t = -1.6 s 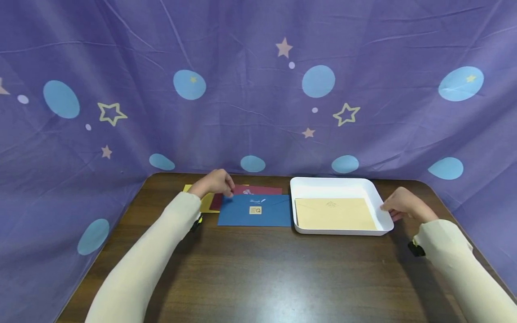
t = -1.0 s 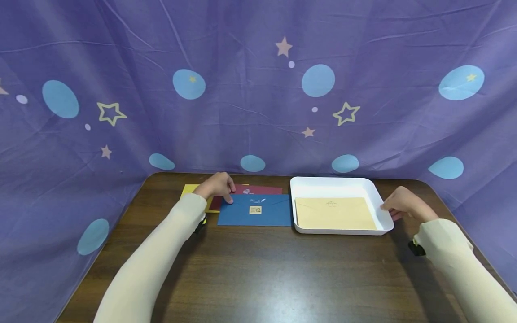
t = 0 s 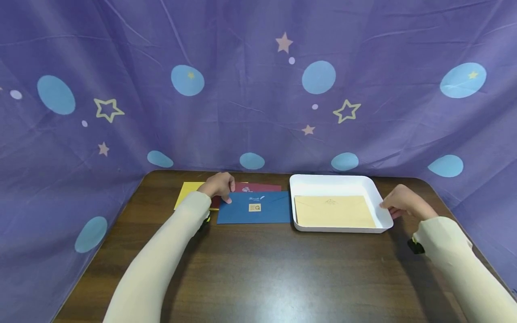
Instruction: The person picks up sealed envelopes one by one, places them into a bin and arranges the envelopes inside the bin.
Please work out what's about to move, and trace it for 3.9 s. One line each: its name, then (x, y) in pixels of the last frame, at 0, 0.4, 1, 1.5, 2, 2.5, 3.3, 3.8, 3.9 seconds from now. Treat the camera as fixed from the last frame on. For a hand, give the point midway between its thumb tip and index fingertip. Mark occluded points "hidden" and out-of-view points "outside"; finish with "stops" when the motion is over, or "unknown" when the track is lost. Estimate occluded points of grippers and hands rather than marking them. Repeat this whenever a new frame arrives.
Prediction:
blue envelope: (254, 207) (254, 206) (253, 205) (251, 205) (250, 205) (249, 204) (244, 198) (254, 186) (257, 185)
left hand: (225, 197) (225, 196) (223, 196) (217, 195) (213, 195) (212, 193) (207, 187) (214, 176) (217, 175)

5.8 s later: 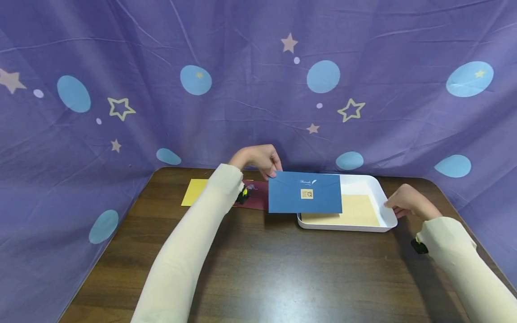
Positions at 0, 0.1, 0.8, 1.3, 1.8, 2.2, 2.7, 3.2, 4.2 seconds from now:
blue envelope: (305, 193) (306, 194) (315, 197) (324, 201) (331, 203) (336, 203) (339, 202) (342, 202) (341, 207)
left hand: (272, 174) (274, 175) (283, 180) (289, 183) (296, 184) (300, 185) stops

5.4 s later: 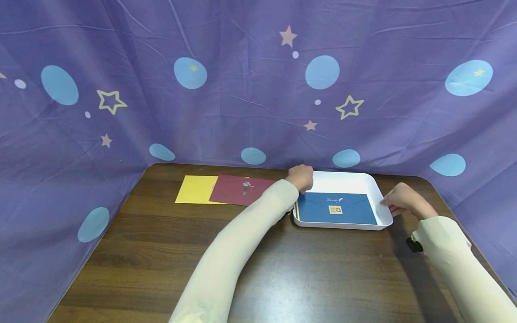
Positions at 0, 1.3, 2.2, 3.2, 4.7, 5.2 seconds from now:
left hand: (301, 187) (286, 175) (244, 172) (211, 182) (213, 188) (214, 188)

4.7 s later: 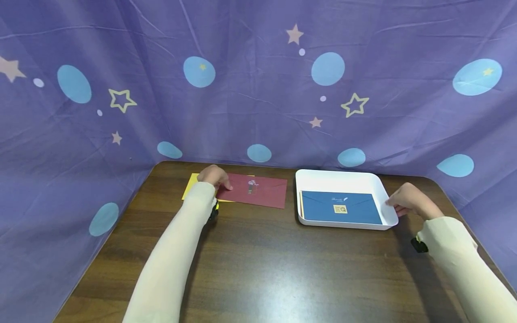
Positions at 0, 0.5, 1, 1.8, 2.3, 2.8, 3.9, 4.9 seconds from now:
dark red envelope: (252, 190) (252, 190) (252, 185) (252, 185) (252, 185) (252, 185) (254, 183) (266, 181)

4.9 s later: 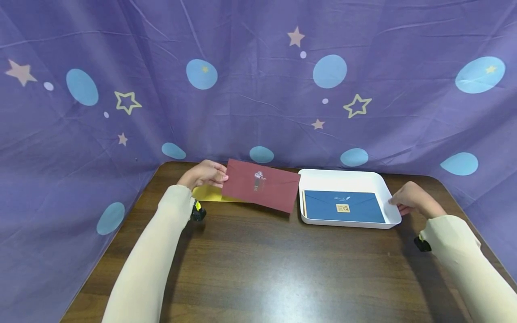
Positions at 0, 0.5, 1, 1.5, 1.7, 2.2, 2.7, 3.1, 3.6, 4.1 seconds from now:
dark red envelope: (260, 185) (275, 185) (286, 182) (292, 185) (295, 186) (302, 189) (304, 192) (304, 193) (308, 195) (318, 196)
left hand: (222, 177) (235, 172) (246, 171) (254, 171) (258, 171) (266, 175) (269, 180) (267, 184) (270, 184) (277, 186)

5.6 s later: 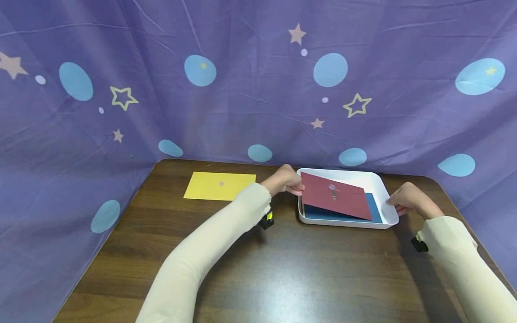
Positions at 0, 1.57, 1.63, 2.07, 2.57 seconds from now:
dark red envelope: (335, 196) (345, 201) stops

